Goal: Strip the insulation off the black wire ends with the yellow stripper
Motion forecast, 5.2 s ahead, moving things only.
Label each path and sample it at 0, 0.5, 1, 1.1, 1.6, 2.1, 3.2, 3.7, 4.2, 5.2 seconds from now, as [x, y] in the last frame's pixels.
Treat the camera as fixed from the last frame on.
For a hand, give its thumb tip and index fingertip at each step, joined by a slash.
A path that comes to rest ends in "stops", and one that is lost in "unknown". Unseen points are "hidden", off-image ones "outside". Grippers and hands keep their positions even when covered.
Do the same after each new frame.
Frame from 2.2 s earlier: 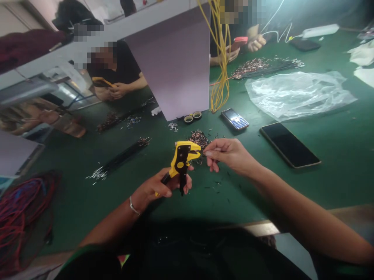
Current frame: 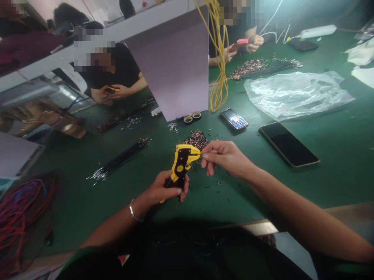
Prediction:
yellow and black wire stripper: [180, 168] [181, 170] [181, 171] [181, 171] [187, 171] [185, 173] [181, 170] [178, 165] [167, 155] [161, 154]
short black wire: [201, 154] [201, 155] [202, 155] [201, 155] [203, 156] [202, 157] [202, 155] [201, 155] [201, 156] [194, 167]
left hand: [183, 192]/[187, 182] [186, 192]/[188, 184] [187, 193]/[187, 185] [187, 192]/[187, 184] [190, 198]/[192, 183] [185, 206]/[195, 183] [186, 197]/[189, 186] [186, 192]/[190, 176] [175, 182]/[182, 163] [171, 183]/[180, 163]
right hand: [199, 156]/[203, 157] [199, 156]/[204, 159] [200, 156]/[204, 159] [200, 156]/[205, 158] [200, 158]/[205, 160] [199, 160]/[204, 163] [200, 156]/[205, 159] [199, 156]/[205, 159] [199, 159]/[204, 160] [194, 171]/[197, 174]

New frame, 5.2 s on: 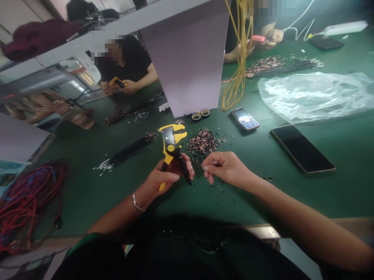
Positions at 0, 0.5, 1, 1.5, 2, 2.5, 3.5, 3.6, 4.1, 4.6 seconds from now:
yellow and black wire stripper: [171, 149] [173, 150] [182, 158] [187, 163] [186, 165] [186, 165] [186, 166] [186, 166] [187, 165] [174, 153]
short black wire: [202, 165] [206, 160] [212, 150] stops
left hand: [179, 179]/[188, 159] [177, 182]/[188, 161] [179, 193]/[197, 164] [175, 204]/[199, 168] [180, 202]/[200, 173] [181, 200]/[199, 177] [190, 195]/[194, 184] [191, 195]/[194, 185] [192, 193]/[191, 186] [180, 182]/[187, 166]
right hand: [202, 169]/[205, 171] [205, 162]/[209, 164] [213, 151]/[217, 153] [212, 154]/[214, 153] stops

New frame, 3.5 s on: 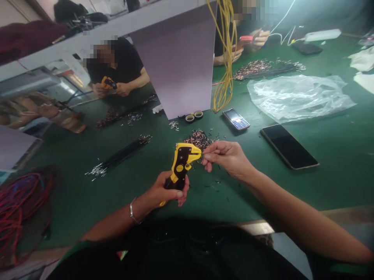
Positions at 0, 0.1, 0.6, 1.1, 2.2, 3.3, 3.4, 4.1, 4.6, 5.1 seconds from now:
yellow and black wire stripper: [179, 168] [180, 168] [180, 167] [167, 155] [168, 149] [181, 163] [182, 164] [183, 167] stops
short black wire: [203, 154] [203, 154] [206, 155] [204, 155] [198, 158] [199, 161] [199, 161] [196, 164] stops
left hand: [184, 197]/[188, 186] [185, 197]/[188, 187] [186, 194]/[185, 187] [174, 185]/[180, 168] [172, 178]/[181, 157] [183, 195]/[193, 168] [184, 196]/[193, 169] [188, 196]/[194, 175] [190, 194]/[192, 177] [190, 187]/[188, 177]
right hand: [202, 157]/[206, 156] [202, 157]/[206, 156] [204, 156]/[207, 156] [203, 156]/[207, 155] [198, 160]/[203, 161] [202, 164]/[202, 167] [202, 164]/[202, 168] [197, 167]/[203, 173] stops

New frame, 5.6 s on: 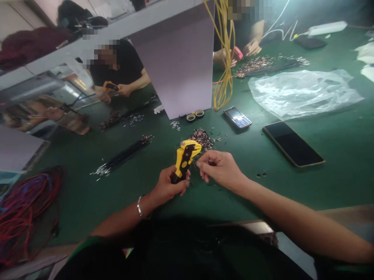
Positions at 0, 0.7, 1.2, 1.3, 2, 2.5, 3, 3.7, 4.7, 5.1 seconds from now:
yellow and black wire stripper: [184, 164] [182, 160] [181, 157] [182, 156] [189, 164] [189, 165] stops
left hand: [192, 181]/[188, 175] [189, 186]/[192, 166] [182, 191]/[192, 164] [179, 195]/[192, 164] [190, 203]/[200, 174] [191, 201]/[197, 179] [190, 200]/[198, 172] [191, 200]/[197, 180] [194, 194]/[193, 182] [193, 188]/[191, 178]

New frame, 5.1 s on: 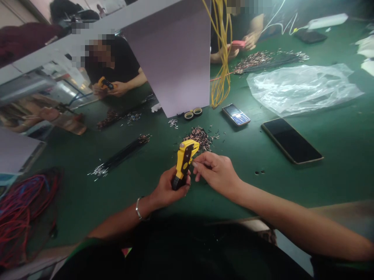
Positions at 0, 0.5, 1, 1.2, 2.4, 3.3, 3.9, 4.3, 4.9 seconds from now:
yellow and black wire stripper: [184, 165] [184, 165] [179, 157] [180, 157] [180, 157] [186, 167] [186, 166] [189, 164] [183, 165]
short black wire: [193, 162] [194, 161] [196, 153] [197, 152] [200, 147] [194, 154] [183, 151] [167, 153] [157, 155]
left hand: [191, 187]/[189, 177] [192, 184]/[188, 177] [189, 177]/[187, 163] [188, 177]/[188, 165] [184, 172]/[180, 155] [187, 165]/[189, 158] [183, 148]/[182, 149] [167, 156]/[167, 152] [158, 157]/[158, 153]
right hand: [195, 164]/[197, 168] [196, 163]/[196, 167] [195, 153]/[200, 159] [196, 152]/[198, 157] [200, 145]/[200, 150] [195, 151]/[197, 156] [189, 160]/[196, 166] [184, 176]/[194, 179] [184, 174]/[190, 176]

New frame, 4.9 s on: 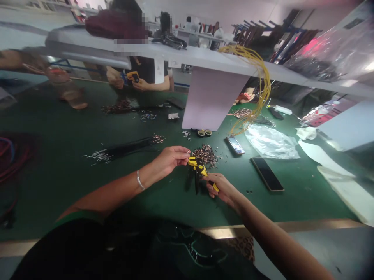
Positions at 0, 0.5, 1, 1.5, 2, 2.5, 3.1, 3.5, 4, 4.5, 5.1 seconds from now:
yellow and black wire stripper: [201, 170] [214, 159] [212, 160] [217, 159] [219, 159] stops
short black wire: [189, 155] [200, 160] [208, 162] [209, 154] [212, 152] [216, 155] [216, 155] [216, 156] stops
left hand: [191, 156]/[189, 153] [202, 163]/[199, 160] [210, 163]/[207, 162] [210, 156]/[209, 154] [214, 151]/[211, 151] [217, 156]/[214, 154] [218, 156]/[215, 156] [218, 157]/[215, 157] [217, 159]/[215, 158] [216, 160]/[214, 159] [214, 159]/[213, 158]
right hand: [203, 177]/[205, 181] [216, 172]/[215, 174] [211, 174]/[210, 171] [207, 184]/[206, 163] [213, 180]/[210, 165] [214, 177]/[211, 168] [216, 175]/[211, 169] [215, 174]/[212, 170] [211, 170]/[212, 170] stops

